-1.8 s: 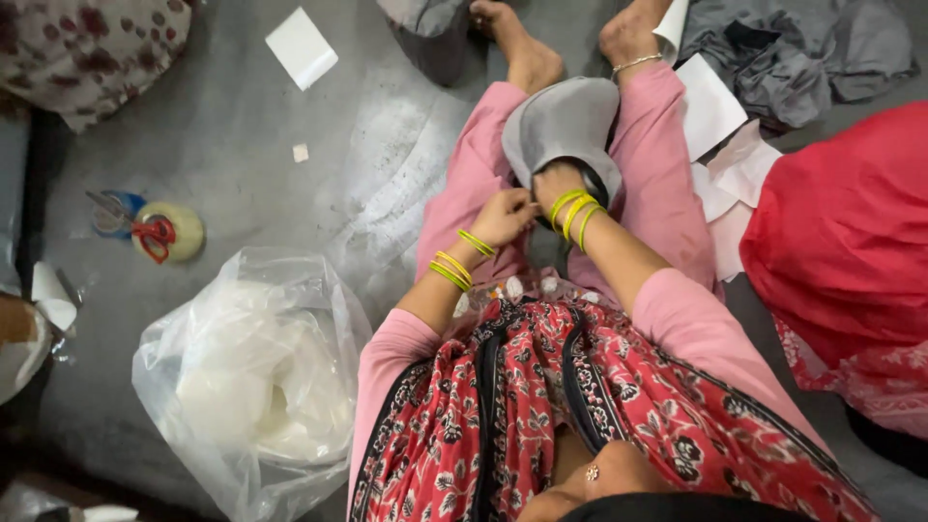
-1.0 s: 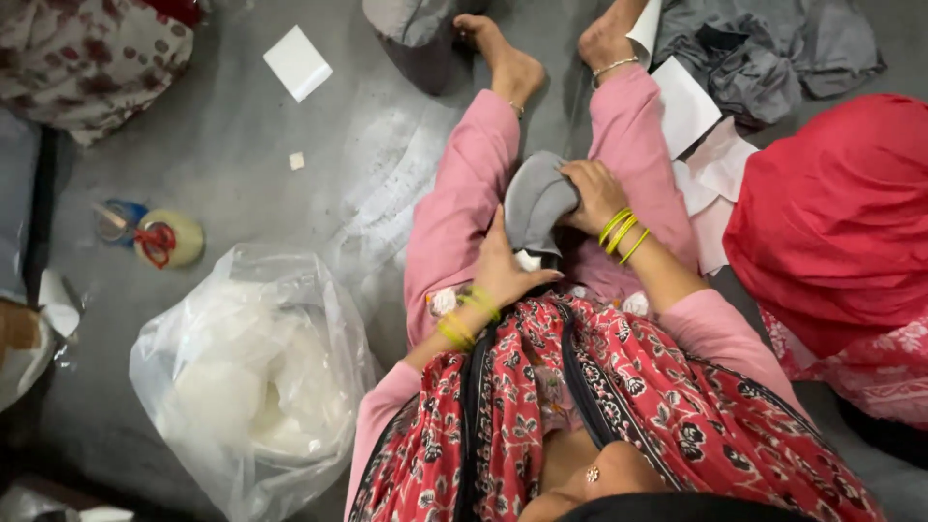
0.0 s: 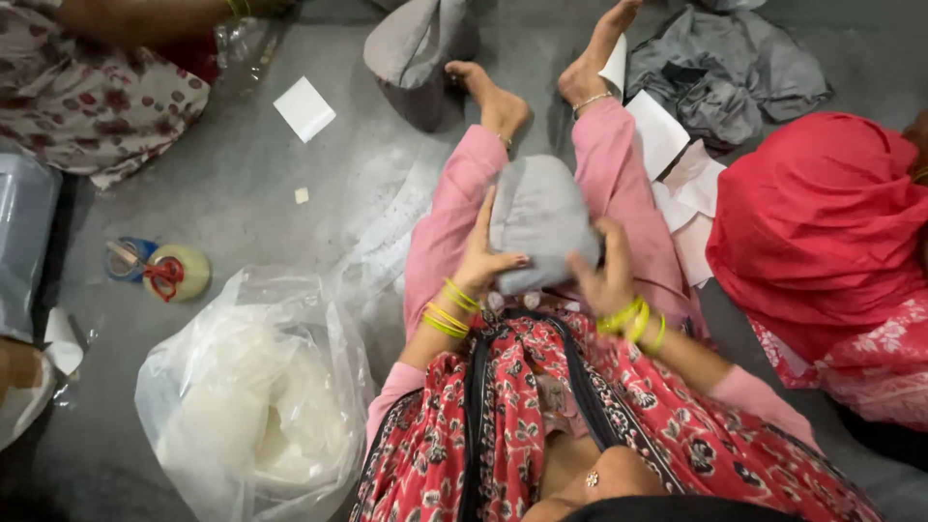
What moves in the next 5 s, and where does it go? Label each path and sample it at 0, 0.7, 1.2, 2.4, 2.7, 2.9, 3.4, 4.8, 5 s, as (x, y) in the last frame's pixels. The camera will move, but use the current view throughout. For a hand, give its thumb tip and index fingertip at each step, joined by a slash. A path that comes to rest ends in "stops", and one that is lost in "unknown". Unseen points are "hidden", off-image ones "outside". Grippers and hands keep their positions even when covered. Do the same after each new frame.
gray zippered cushion with white foam insert: (539, 225) (532, 279) (521, 247) (531, 279) (534, 265) (539, 239) (536, 251) (546, 237) (556, 253)
left hand: (523, 259)/(497, 189) (521, 274)/(514, 233) (492, 253)/(491, 204) (521, 244)/(513, 253) (518, 230)/(508, 234) (523, 272)/(517, 243) (527, 253)/(511, 248) (481, 297)/(489, 255) (471, 277)/(488, 262)
right hand: (570, 252)/(596, 226) (545, 243)/(559, 242) (542, 232)/(538, 200) (544, 236)/(549, 239) (547, 226)/(553, 226) (558, 249)/(560, 249) (559, 264)/(563, 266) (596, 256)/(593, 243) (572, 314)/(571, 301)

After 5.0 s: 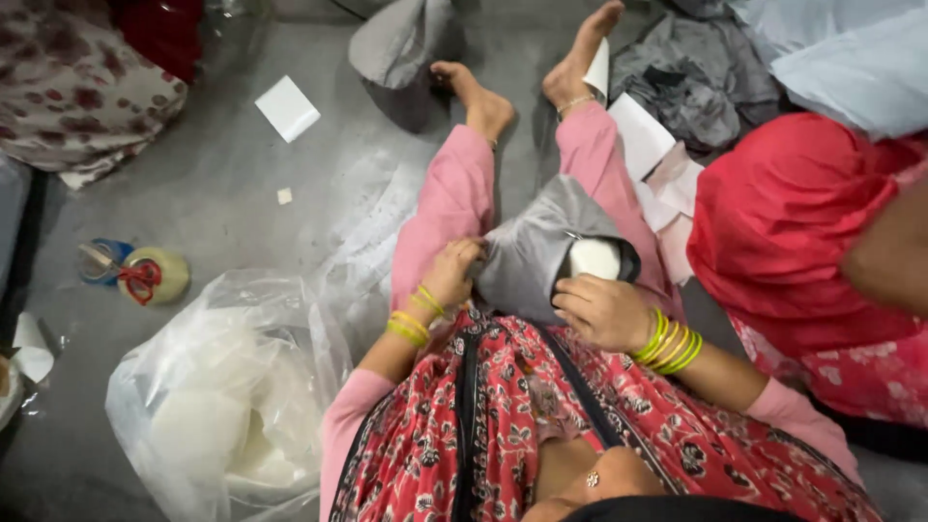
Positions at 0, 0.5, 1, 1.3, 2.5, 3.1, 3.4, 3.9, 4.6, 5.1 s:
gray zippered cushion with white foam insert: (551, 251) (527, 237) (512, 246) (522, 236) (548, 261) (551, 268) (558, 264) (557, 267) (520, 272) (507, 264)
left hand: (465, 275)/(482, 260) (514, 281)/(521, 259) (483, 277)/(475, 274) (482, 276)/(482, 248) (545, 303)/(543, 273) (516, 264)/(528, 261) (538, 287)/(539, 276) (529, 303)/(527, 302) (488, 273)/(483, 242) (449, 239)/(477, 235)
right hand: (568, 313)/(567, 300) (560, 218)/(569, 213) (513, 280)/(519, 273) (502, 285)/(503, 280) (527, 224)/(530, 226) (517, 223)/(526, 226) (527, 217)/(542, 216) (536, 225)/(543, 223) (550, 197)/(548, 205) (519, 228)/(525, 218)

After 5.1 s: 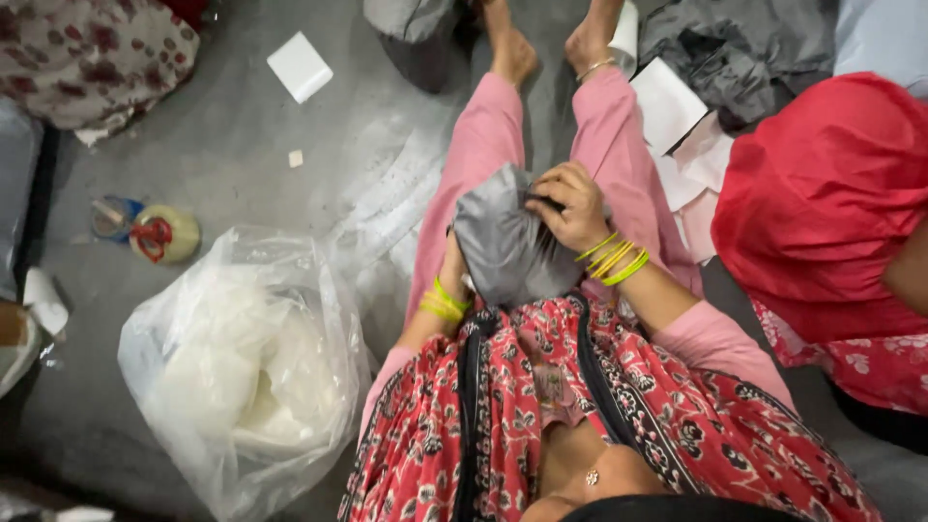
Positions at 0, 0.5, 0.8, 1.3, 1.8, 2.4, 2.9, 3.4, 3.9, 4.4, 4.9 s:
gray zippered cushion with white foam insert: (516, 239) (507, 212) (524, 226) (539, 197) (534, 138) (537, 220) (553, 238) (568, 237) (540, 201) (549, 203) (553, 210)
left hand: (457, 212)/(486, 208) (503, 157)/(530, 169) (511, 148)/(524, 148) (518, 215)/(500, 135) (517, 149)/(514, 77) (550, 204)/(560, 169) (543, 253)/(525, 223) (544, 256)/(532, 209) (529, 289)/(540, 279) (553, 283)/(557, 268) (516, 180)/(511, 142)
right hand: (530, 202)/(537, 191) (533, 178)/(545, 146) (549, 212)/(533, 166) (559, 180)/(559, 129) (558, 133)/(557, 123) (576, 215)/(585, 219) (566, 184)/(580, 188) (605, 203)/(594, 194) (589, 265)/(596, 218) (568, 282)/(588, 281) (592, 285)/(605, 284)

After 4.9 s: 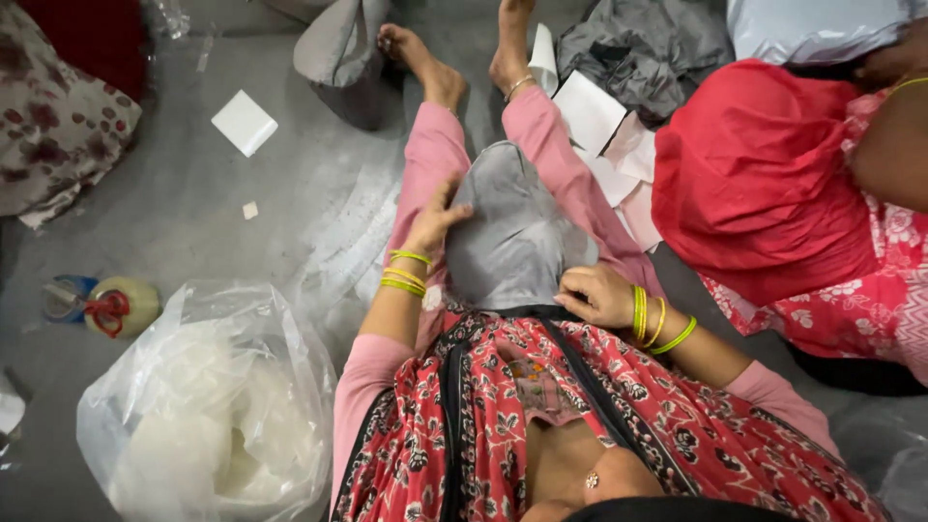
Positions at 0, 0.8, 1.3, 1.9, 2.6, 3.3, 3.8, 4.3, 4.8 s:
gray zippered cushion with white foam insert: (510, 232) (523, 227) (515, 198) (519, 206) (512, 213) (517, 225) (529, 244) (529, 240) (536, 244)
left hand: (471, 209)/(461, 175) (495, 191)/(462, 173) (494, 247)/(495, 225) (494, 233)/(497, 247) (505, 279)/(509, 252) (501, 282)/(512, 261) (512, 280)/(534, 257) (526, 304)/(550, 287) (533, 298)/(542, 290)
right hand: (560, 297)/(572, 295) (547, 293)/(568, 294) (508, 213)/(523, 208) (510, 240)/(503, 225) (500, 290)/(499, 283) (508, 169)/(518, 139) (500, 167)/(509, 151) (511, 140)/(518, 125) (483, 160)/(484, 142)

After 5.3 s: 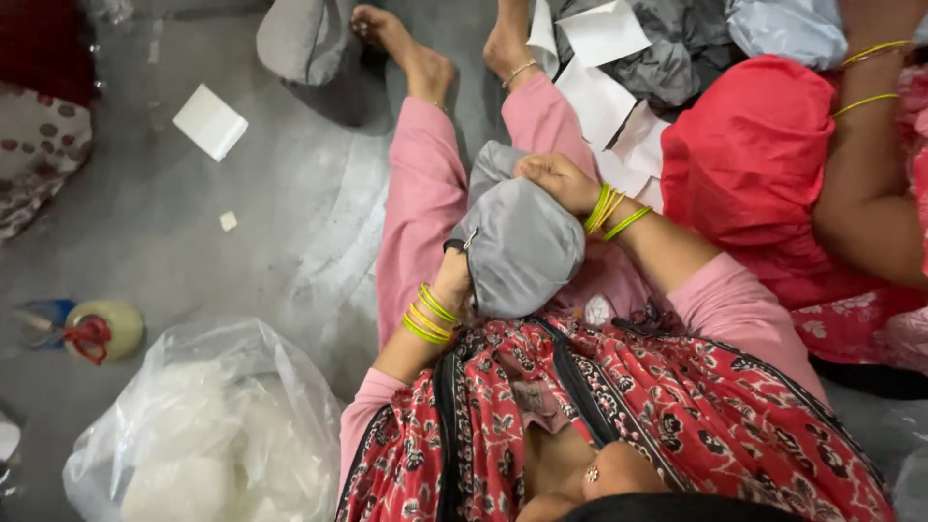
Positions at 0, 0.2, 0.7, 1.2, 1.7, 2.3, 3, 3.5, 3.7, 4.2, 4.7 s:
gray zippered cushion with white foam insert: (519, 239) (521, 250) (502, 251) (465, 247) (474, 244) (504, 259) (514, 242) (526, 222) (538, 215) (506, 249) (523, 245)
left hand: (488, 231)/(500, 212) (497, 255)/(500, 224) (476, 248)/(485, 226) (391, 233)/(414, 209) (408, 222)/(432, 197) (483, 290)/(490, 270) (501, 288)/(502, 266) (520, 331)/(533, 288) (502, 261)/(478, 193) (507, 258)/(484, 185) (411, 240)/(430, 202)
right hand: (523, 169)/(522, 190) (517, 169)/(520, 199) (527, 180)/(534, 200) (476, 152)/(487, 160) (492, 200)/(484, 182) (518, 186)/(526, 202) (558, 232)/(570, 233) (606, 172)/(610, 181) (617, 129)/(617, 132) (538, 261)/(528, 203) (586, 216)/(583, 174)

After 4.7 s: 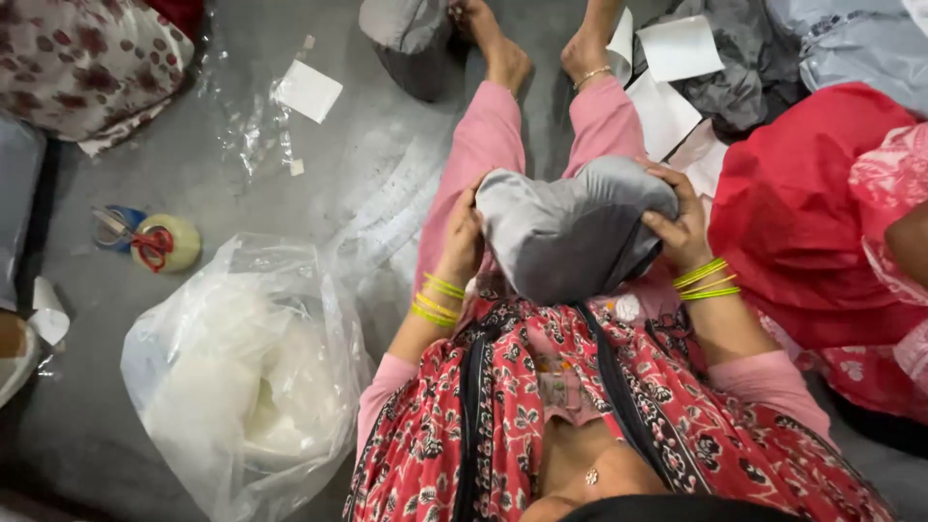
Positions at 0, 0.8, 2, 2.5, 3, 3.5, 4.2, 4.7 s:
gray zippered cushion with white foam insert: (573, 232) (569, 211) (566, 238) (548, 200) (534, 177) (548, 181) (542, 208) (536, 202)
left hand: (465, 203)/(489, 171) (519, 216)/(500, 160) (552, 249)/(546, 244) (525, 208)/(521, 209) (518, 192)/(519, 146) (543, 156)/(532, 158) (531, 160)/(532, 155) (500, 134)/(497, 136)
right hand: (644, 216)/(651, 174) (576, 226)/(631, 149) (571, 220)/(586, 219) (545, 282)/(578, 207) (552, 194)/(560, 155) (581, 160)/(576, 146) (563, 185)/(571, 175) (569, 176)/(577, 173)

